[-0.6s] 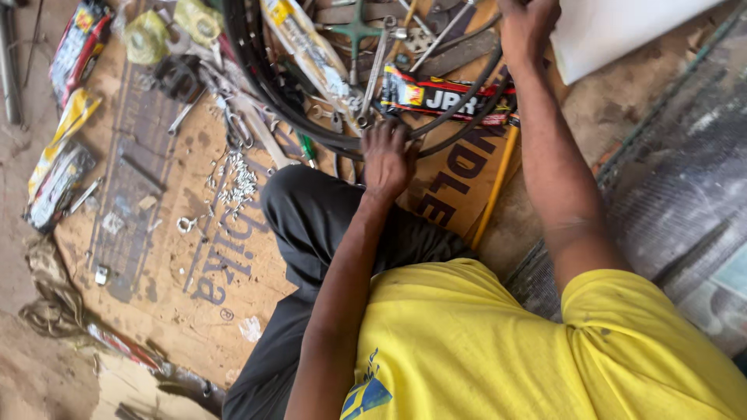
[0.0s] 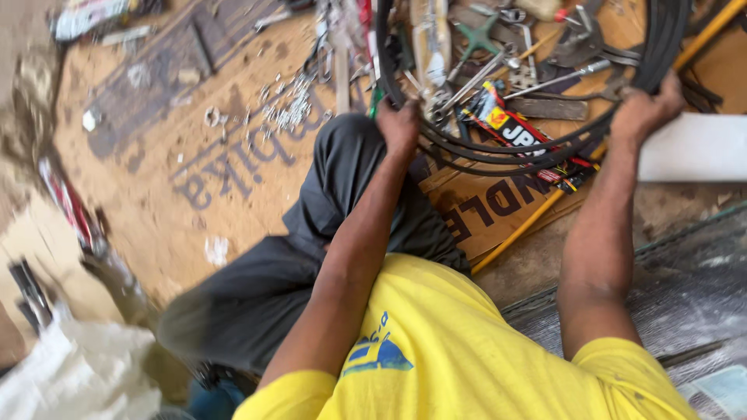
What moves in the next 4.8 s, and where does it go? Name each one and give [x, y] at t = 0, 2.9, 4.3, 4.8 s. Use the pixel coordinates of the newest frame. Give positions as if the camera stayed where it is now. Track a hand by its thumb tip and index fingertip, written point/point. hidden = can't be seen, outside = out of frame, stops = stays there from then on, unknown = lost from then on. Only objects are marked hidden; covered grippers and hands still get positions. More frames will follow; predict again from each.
black bicycle wheel rim: [528, 47] [190, 218] [92, 282] [94, 282]
right hand: [635, 89]/[653, 59] [268, 84]/[271, 78] [279, 131]/[278, 124] [229, 122]/[237, 129]

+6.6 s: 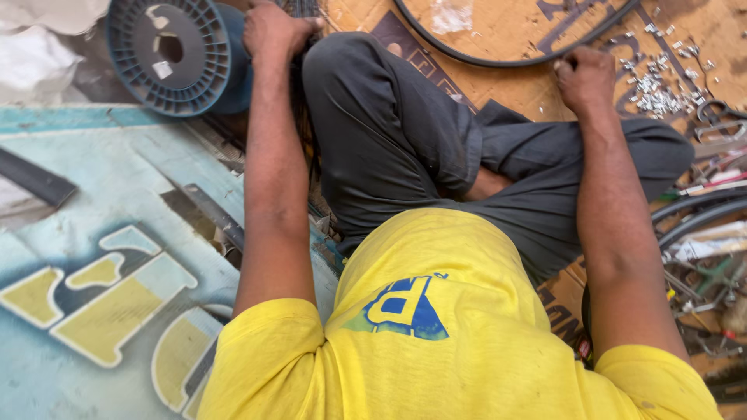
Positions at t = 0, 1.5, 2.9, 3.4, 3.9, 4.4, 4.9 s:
black wheel hub with spokes: [292, 33] [298, 111] [638, 107] [633, 92] outside outside outside
left hand: [320, 20]/[260, 9] [288, 90]/[241, 72] [549, 43]/outside [553, 5]/outside outside outside outside
right hand: [560, 65]/[566, 65] [556, 82]/[560, 82] [528, 71]/[469, 51] [468, 173]/[461, 70] [444, 108]/[451, 100] [621, 21]/[617, 21] outside

